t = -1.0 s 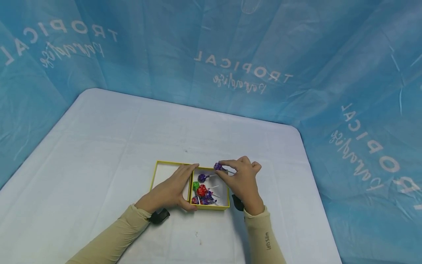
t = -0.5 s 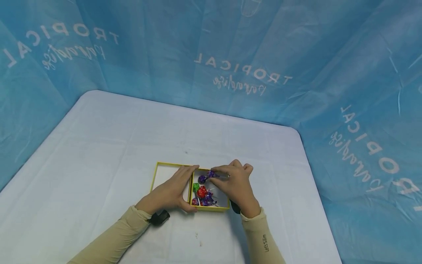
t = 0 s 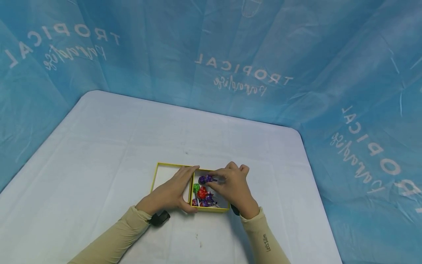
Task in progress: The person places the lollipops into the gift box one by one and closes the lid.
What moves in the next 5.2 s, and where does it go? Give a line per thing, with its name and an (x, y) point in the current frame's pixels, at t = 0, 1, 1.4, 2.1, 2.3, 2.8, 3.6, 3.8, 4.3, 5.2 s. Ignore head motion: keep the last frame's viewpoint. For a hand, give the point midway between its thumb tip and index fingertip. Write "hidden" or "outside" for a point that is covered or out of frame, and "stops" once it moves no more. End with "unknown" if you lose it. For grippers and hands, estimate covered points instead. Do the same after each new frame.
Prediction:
left hand: (199, 188) (199, 188) (199, 188) (199, 188) (199, 188) (200, 188) (173, 174) (164, 175) (163, 180) (164, 180)
right hand: (208, 181) (206, 184) (206, 184) (206, 184) (208, 184) (210, 182) (195, 175) (183, 185) (180, 189) (179, 185)

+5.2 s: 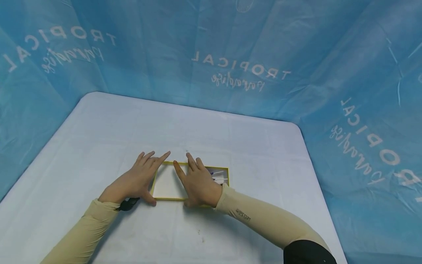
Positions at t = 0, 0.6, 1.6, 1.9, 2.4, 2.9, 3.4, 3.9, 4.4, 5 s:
yellow square gift box lid: (171, 180) (171, 181) (169, 171) (179, 170) (198, 179) (210, 185) (216, 184) stops
left hand: (164, 179) (164, 179) (159, 169) (166, 168) (186, 174) (194, 183) (201, 184) (207, 183) (205, 180) (205, 183)
right hand: (179, 183) (179, 181) (180, 172) (195, 166) (220, 166) (229, 172) (241, 168) (234, 185) (230, 184) (229, 186)

